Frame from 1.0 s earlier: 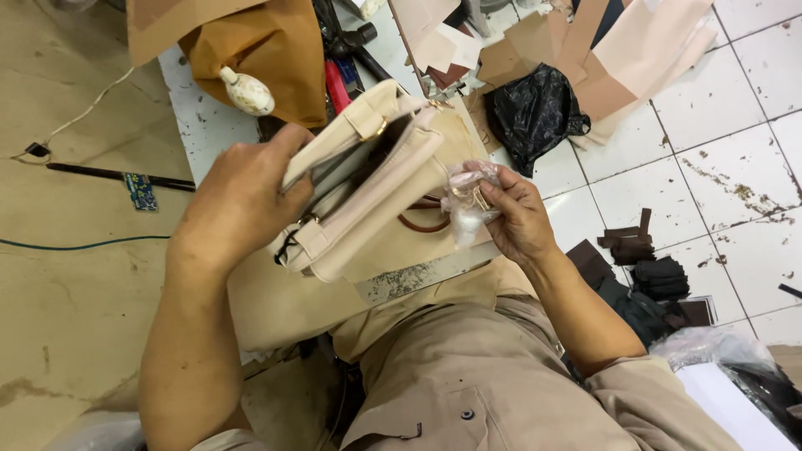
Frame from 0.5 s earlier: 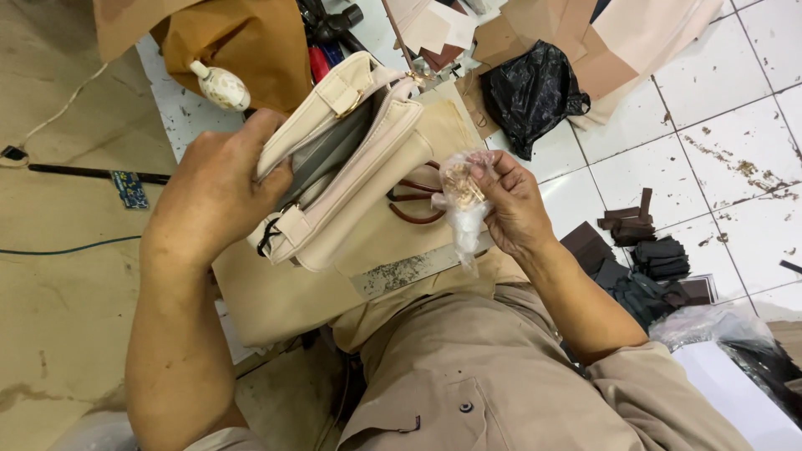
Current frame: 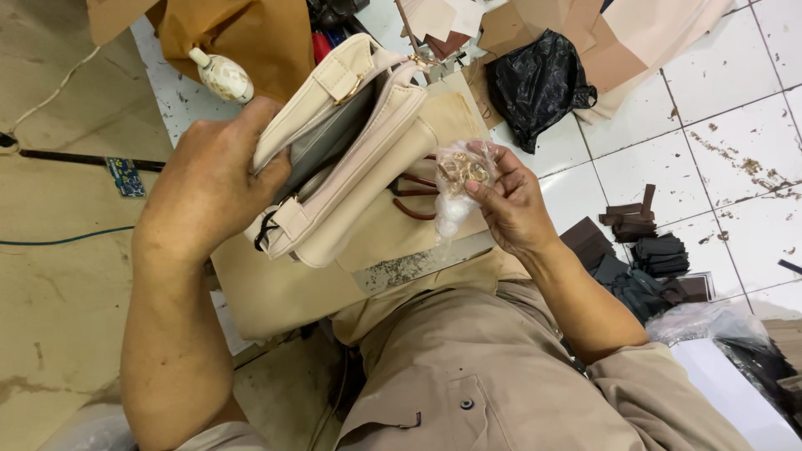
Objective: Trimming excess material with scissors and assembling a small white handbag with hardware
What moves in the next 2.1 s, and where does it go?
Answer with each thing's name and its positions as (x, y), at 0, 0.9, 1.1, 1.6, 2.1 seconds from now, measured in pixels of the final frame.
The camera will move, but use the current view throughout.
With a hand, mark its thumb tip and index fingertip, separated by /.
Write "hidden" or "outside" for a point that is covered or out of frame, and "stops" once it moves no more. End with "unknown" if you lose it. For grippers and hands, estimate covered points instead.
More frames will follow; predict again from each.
clear plastic bag of gold hardware: (460, 183) (450, 186) (449, 189) (443, 192) (444, 194)
right hand: (469, 185)/(472, 146) (454, 196)/(463, 156) (451, 197)/(453, 161) (448, 194)/(452, 180) (450, 199)/(449, 167)

